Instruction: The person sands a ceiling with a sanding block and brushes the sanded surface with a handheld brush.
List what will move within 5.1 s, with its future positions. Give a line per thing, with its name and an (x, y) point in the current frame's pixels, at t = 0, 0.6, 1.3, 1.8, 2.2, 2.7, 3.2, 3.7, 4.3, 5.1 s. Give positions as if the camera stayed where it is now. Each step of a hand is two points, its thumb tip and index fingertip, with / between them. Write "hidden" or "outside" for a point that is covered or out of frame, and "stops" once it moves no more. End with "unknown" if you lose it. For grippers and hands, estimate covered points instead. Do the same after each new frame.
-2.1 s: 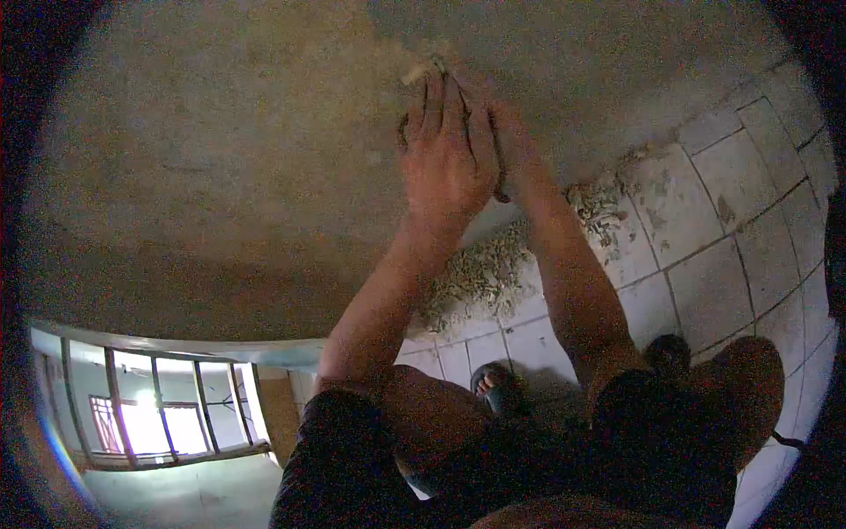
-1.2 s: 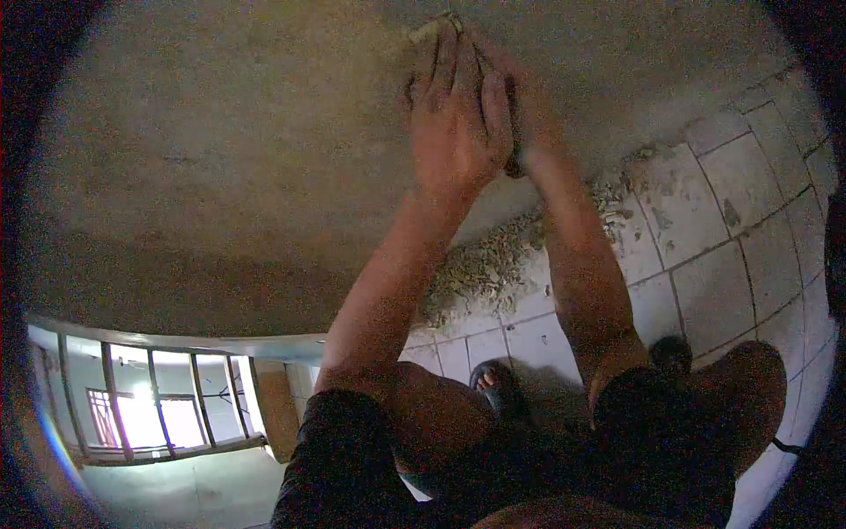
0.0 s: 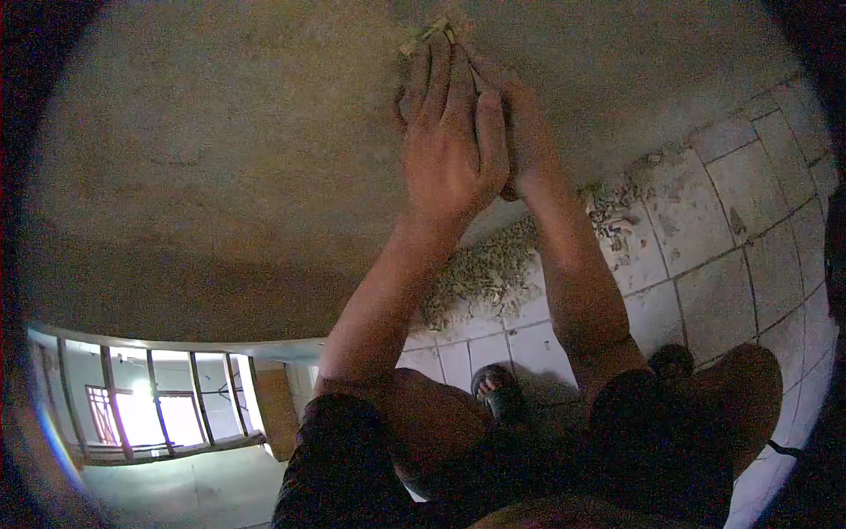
paint scraper with wooden handle: (468, 111) (458, 90) (446, 100) (418, 79) (460, 114) (448, 85) (450, 85) (442, 78) (438, 29) (522, 257)
left hand: (490, 101)/(455, 49) (464, 63)/(433, 11) (468, 95)/(431, 43) (440, 71)/(408, 21) (481, 103)/(452, 53) (472, 60)/(444, 13) (469, 58)/(446, 17) (449, 32)/outside outside (338, 98)/(328, 139)
right hand: (489, 82)/(472, 49) (479, 51)/(462, 22) (463, 77)/(446, 47) (447, 51)/(429, 24) (484, 102)/(466, 72) (487, 66)/(465, 41) (488, 44)/(458, 24) (499, 37)/(452, 19) outside (490, 268)/(502, 261)

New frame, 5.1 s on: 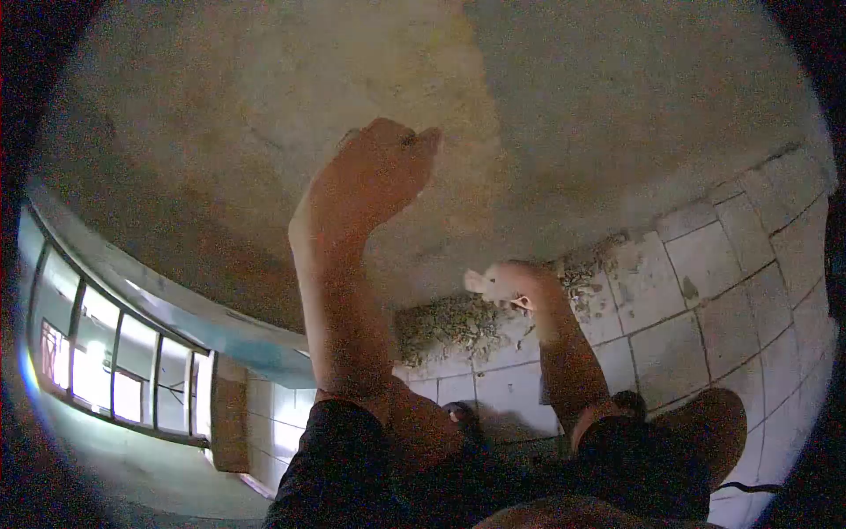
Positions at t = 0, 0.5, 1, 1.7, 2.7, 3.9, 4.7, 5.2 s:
paint scraper with wooden handle: (500, 288) (491, 203) (479, 159) (440, 195) (467, 158) (465, 166) (471, 130) (536, 97)
left hand: (427, 129)/(403, 153) (471, 186)/(470, 162) (472, 154)/(450, 120) (345, 95)/(342, 86) (468, 143)/(457, 108) (459, 145)/(447, 128) (403, 111)/(383, 93) (372, 111)/(323, 87)
right hand: (474, 292)/(483, 291) (495, 193)/(490, 164) (482, 158)/(479, 128) (428, 194)/(430, 156) (481, 123)/(471, 106) (460, 144)/(459, 129) (458, 144)/(472, 143) (527, 105)/(542, 97)

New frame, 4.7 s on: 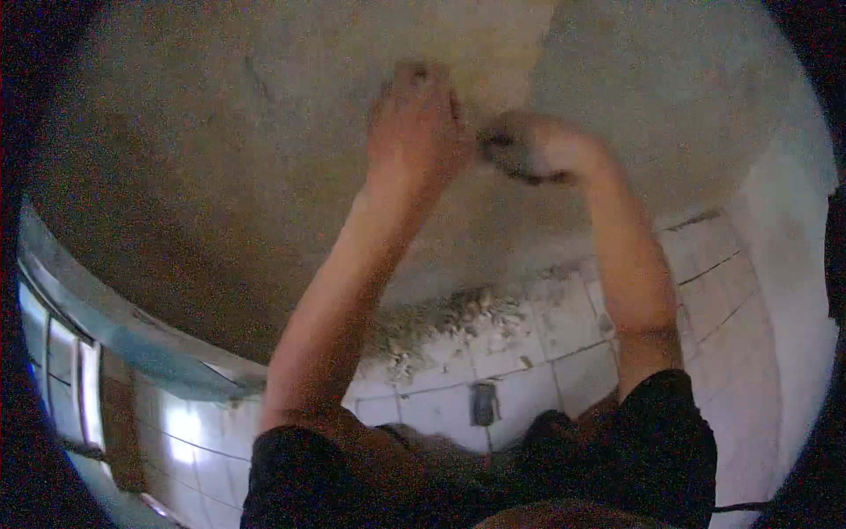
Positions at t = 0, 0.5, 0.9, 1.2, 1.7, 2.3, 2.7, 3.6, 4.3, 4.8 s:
paint scraper with wooden handle: (509, 145) (559, 134) (523, 142) (538, 141) (548, 83) (548, 29) (540, 29) (520, 122) (534, 150) (512, 120)
left hand: (452, 99)/(435, 70) (399, 85)/(365, 32) (401, 91)/(362, 31) (399, 91)/(364, 32) (479, 63)/(481, 18) outside (536, 38)/(531, 17) (515, 28)/(497, 2) (538, 154)/(531, 120) (533, 123)/(518, 89)
right hand: (496, 156)/(499, 159) (551, 139)/(560, 135) (513, 137)/(521, 128) (532, 143)/(537, 134) (542, 71)/(563, 39) (548, 9)/outside (529, 5)/outside (515, 113)/(528, 96) (528, 146)/(533, 126) (515, 111)/(520, 94)

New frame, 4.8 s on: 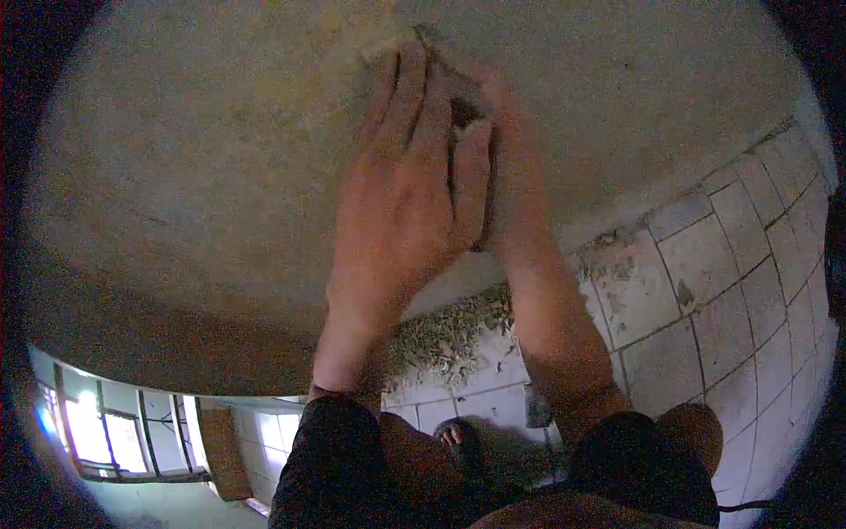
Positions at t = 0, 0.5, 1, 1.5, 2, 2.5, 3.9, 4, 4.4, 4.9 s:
paint scraper with wooden handle: (447, 132) (445, 140) (453, 123) (469, 259) (474, 326) (518, 293) (497, 239) (495, 234) (492, 238) (485, 226)
left hand: (474, 135)/(433, 76) (492, 135)/(433, 80) (458, 103)/(415, 66) unknown
right hand: (448, 112)/(462, 67) (453, 118)/(467, 70) (459, 94)/(472, 52) unknown

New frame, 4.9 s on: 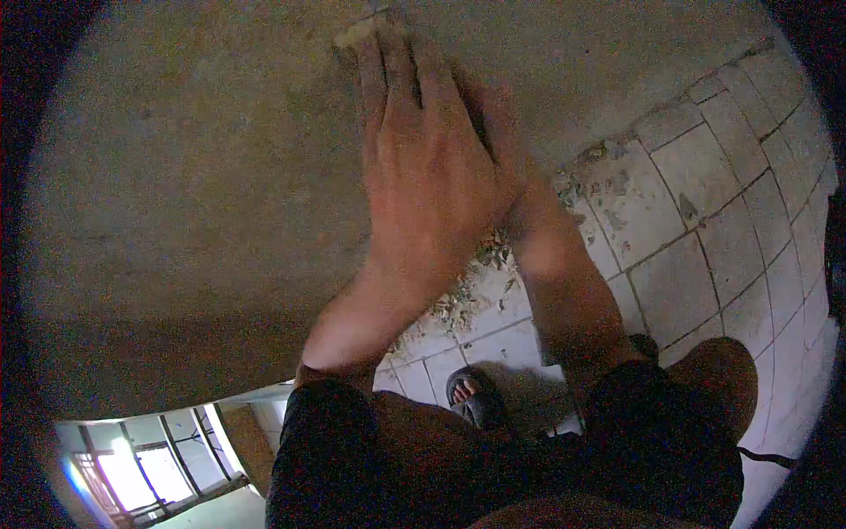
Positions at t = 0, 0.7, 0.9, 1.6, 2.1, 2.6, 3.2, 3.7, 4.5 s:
paint scraper with wooden handle: (434, 112) (431, 73) (411, 34) (448, 185) (470, 186) (458, 163) (445, 165) (442, 162) (456, 126)
left hand: (491, 99)/(423, 45) (482, 54)/(412, 6) outside (492, 166)/(442, 128) (494, 225)/(471, 168) (495, 185)/(432, 116) (476, 172)/(433, 109) (482, 157)/(427, 95) (492, 130)/(433, 69)
right hand: (428, 106)/(428, 67) (424, 37)/(427, 6) outside (463, 145)/(455, 113) (481, 164)/(462, 144) (454, 125)/(437, 107) (426, 158)/(418, 124) unknown

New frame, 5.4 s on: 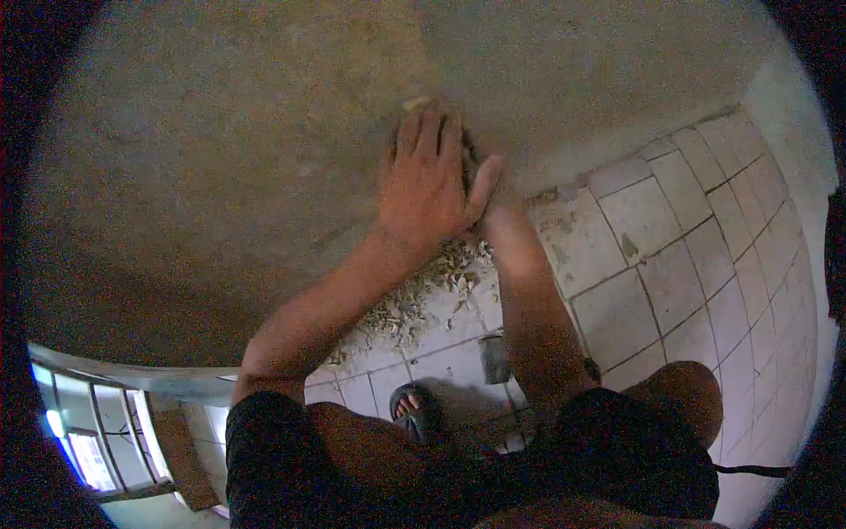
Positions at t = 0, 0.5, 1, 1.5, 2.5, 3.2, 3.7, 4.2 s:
paint scraper with wooden handle: (455, 165) (444, 185) (450, 148) (441, 135) (440, 123) (441, 133) (431, 118) (485, 201)
left hand: (486, 161)/(444, 111) (470, 188)/(435, 143) (484, 161)/(449, 104) (480, 147)/(445, 89) (471, 117)/(443, 65) (480, 138)/(447, 87) (463, 113)/(446, 67) (432, 183)/(405, 178)

